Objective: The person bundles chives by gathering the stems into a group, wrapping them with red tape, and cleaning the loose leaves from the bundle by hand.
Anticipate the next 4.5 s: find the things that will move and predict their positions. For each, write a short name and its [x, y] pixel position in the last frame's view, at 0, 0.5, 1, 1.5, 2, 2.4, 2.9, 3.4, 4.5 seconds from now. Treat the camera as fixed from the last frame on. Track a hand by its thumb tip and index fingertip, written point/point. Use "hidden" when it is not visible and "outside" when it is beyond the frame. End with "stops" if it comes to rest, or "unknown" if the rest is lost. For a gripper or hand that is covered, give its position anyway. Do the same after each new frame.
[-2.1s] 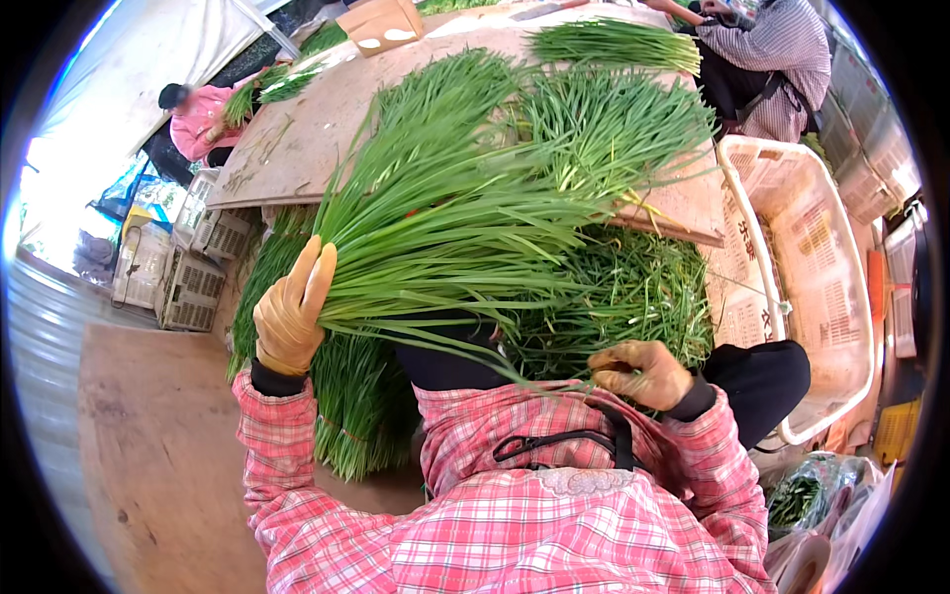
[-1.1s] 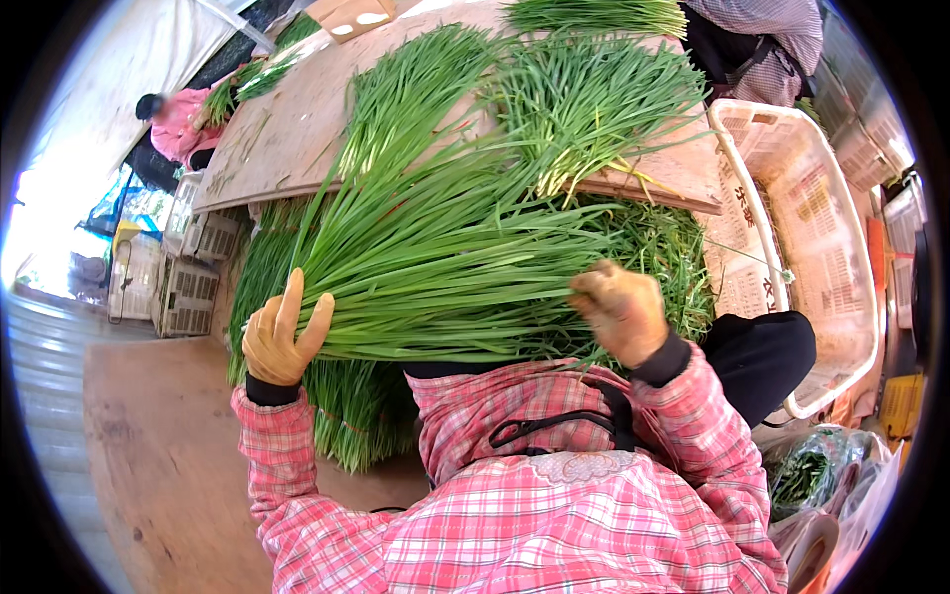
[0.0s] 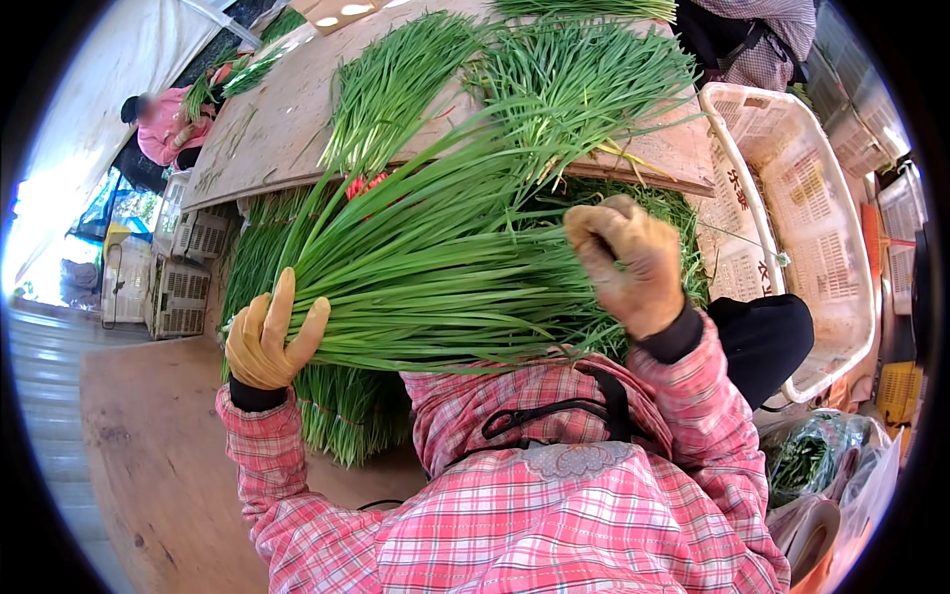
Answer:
bunch of green chives: [430, 270] [428, 276] [419, 264] [405, 257] [411, 256] [412, 264] [313, 173] outside [396, 73]
left hand: [297, 305]/[320, 296] [304, 305]/[334, 295] [266, 293]/[283, 281] [251, 292]/[266, 270] [264, 289]/[281, 270] [257, 292]/[270, 277] [173, 246]/[152, 205] [293, 8]/outside [411, 120]/[367, 114]
right hand: [577, 233]/[572, 221] [552, 266]/[551, 257] [604, 291]/[616, 275] [536, 305]/[546, 270] [500, 320]/[514, 312] [592, 334]/[600, 331] [528, 397]/[527, 367] [394, 85]/[390, 91] [410, 116]/[421, 113]

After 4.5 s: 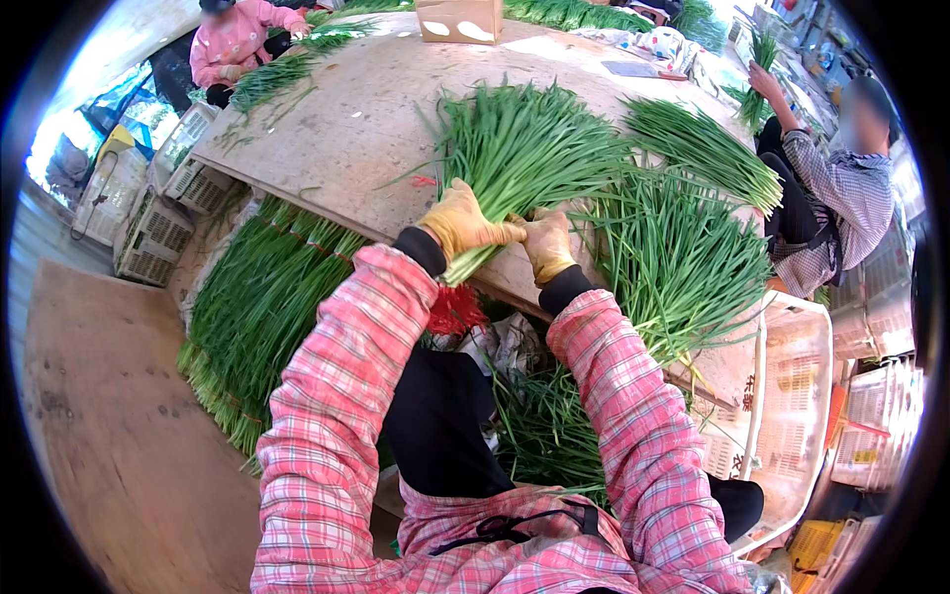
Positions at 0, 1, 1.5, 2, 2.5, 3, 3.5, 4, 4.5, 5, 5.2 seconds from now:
bunch of green chives: [517, 163] [514, 164] [501, 163] [491, 172] [494, 171] [501, 174] [511, 177] stops
red tape strip: hidden [517, 254] [494, 204] [504, 213] [508, 224] [438, 176] [516, 233] [427, 188] [431, 187] [427, 186] [425, 172]
left hand: [515, 236]/[457, 187] [491, 246]/[447, 181] [484, 241]/[449, 185] [413, 212]/[424, 203] [428, 213]/[420, 208] [434, 196]/[443, 189] [442, 181]/[434, 182] [421, 188]/[425, 189] [426, 182]/[430, 185] [416, 182]/[423, 185] [412, 168]/[418, 167]
right hand: [507, 219]/[517, 218] [532, 282]/[535, 283] [496, 220]/[495, 214] [508, 225]/[504, 208] [512, 231]/[508, 213] [509, 236]/[507, 218] stops

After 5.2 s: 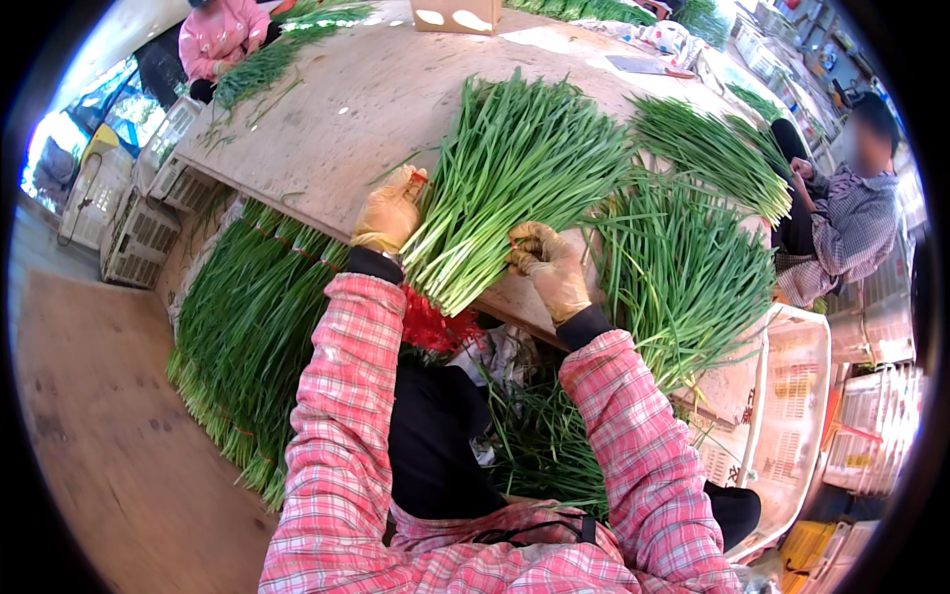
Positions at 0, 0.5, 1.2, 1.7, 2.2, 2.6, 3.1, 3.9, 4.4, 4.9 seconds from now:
bunch of green chives: [512, 178] [519, 169] [546, 183] [540, 179] [541, 181] [541, 180] [536, 184] [549, 187] [558, 185] [566, 202]
red tape strip: [419, 177] [475, 214] [479, 236] [456, 209] [460, 214] [461, 212] [461, 216] [463, 226] [472, 232] [521, 276]
left hand: [404, 172]/[410, 170] [476, 281]/[429, 208] [467, 251]/[458, 227] [455, 233]/[460, 215] [457, 214]/[451, 204] [461, 216]/[455, 200] [459, 219]/[461, 201] [453, 225]/[456, 224] [472, 240]/[469, 213] [525, 298]/[479, 216]
right hand: [513, 256]/[511, 236] [474, 227]/[475, 194] [477, 247]/[482, 223] [458, 220]/[464, 204] [466, 222]/[474, 210] [472, 224]/[480, 216] [468, 226]/[476, 216] [456, 232]/[454, 219] [480, 240]/[478, 249] [554, 295]/[545, 302]

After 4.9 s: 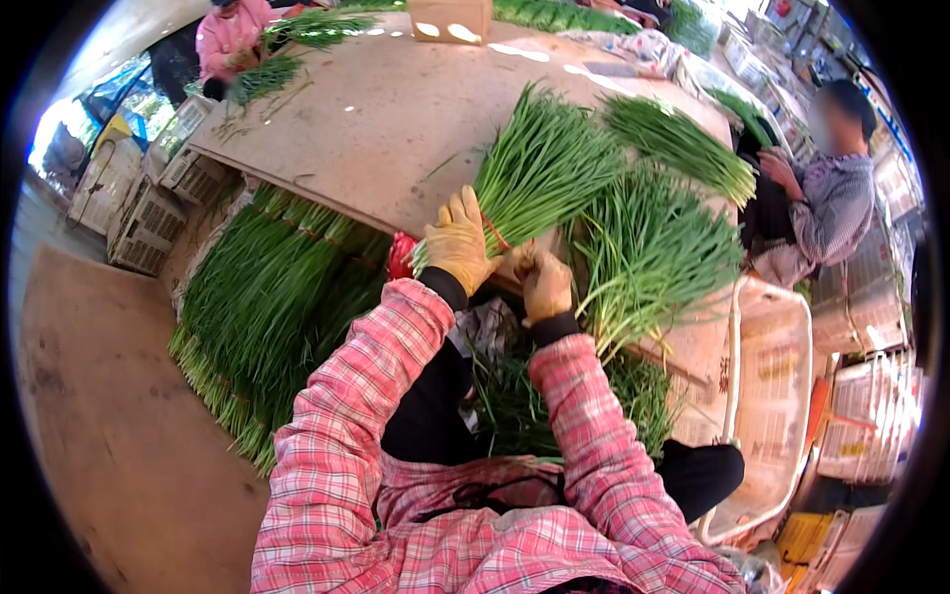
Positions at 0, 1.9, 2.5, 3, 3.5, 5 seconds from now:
bunch of green chives: [534, 175] [607, 107] [546, 185] [538, 194] stops
left hand: [502, 260]/[463, 188] [534, 227]/[532, 198] [495, 256]/[473, 203] [486, 236]/[484, 217] [497, 237]/[474, 211] [511, 269]/[458, 218]
right hand: [525, 252]/[518, 258] [537, 235]/[532, 220] [529, 248]/[522, 256] [516, 252]/[513, 256] [521, 258]/[518, 260] [520, 305]/[517, 308]

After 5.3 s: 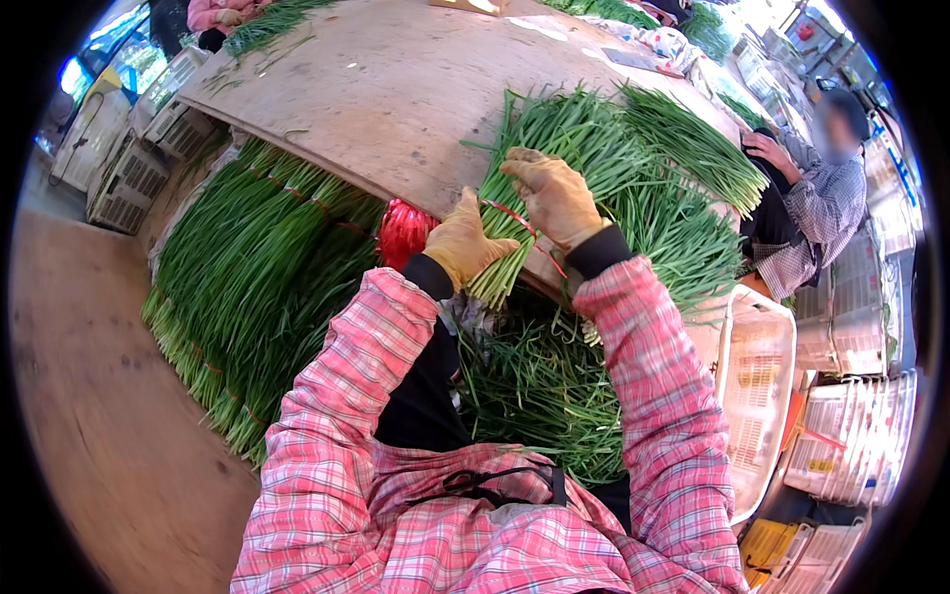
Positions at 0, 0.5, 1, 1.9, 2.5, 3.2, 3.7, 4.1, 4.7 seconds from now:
left hand: [514, 248]/[462, 188] [512, 251]/[462, 187] [513, 252]/[470, 188] [518, 255]/[458, 191] [518, 255]/[475, 193] [522, 257]/[472, 196] [521, 257]/[478, 199] [520, 260]/[483, 207] [520, 261]/[496, 212]
right hand: [516, 187]/[509, 177] [525, 183]/[523, 181] [517, 185]/[507, 174] [514, 192]/[508, 181] [520, 196]/[519, 192] [516, 198]/[516, 195] [523, 201]/[519, 199] [528, 191]/[520, 186] [532, 203]/[525, 195]

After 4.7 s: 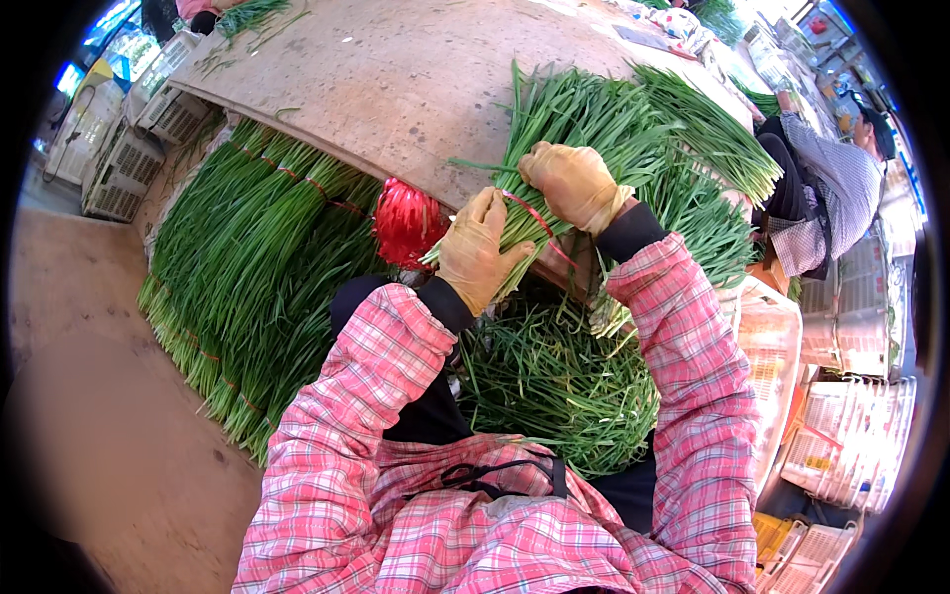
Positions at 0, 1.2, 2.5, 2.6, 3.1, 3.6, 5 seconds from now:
left hand: [528, 246]/[503, 193] [524, 245]/[494, 195] [528, 240]/[487, 186] [524, 237]/[485, 182] [514, 221]/[479, 166] [497, 170]/[495, 177] [477, 241]/[475, 240]
right hand: [542, 184]/[535, 175] [547, 164]/[551, 152] [625, 194]/[611, 196] [663, 256]/[648, 245] [752, 411]/[746, 412] [552, 247]/[562, 223] [573, 164]/[563, 145]

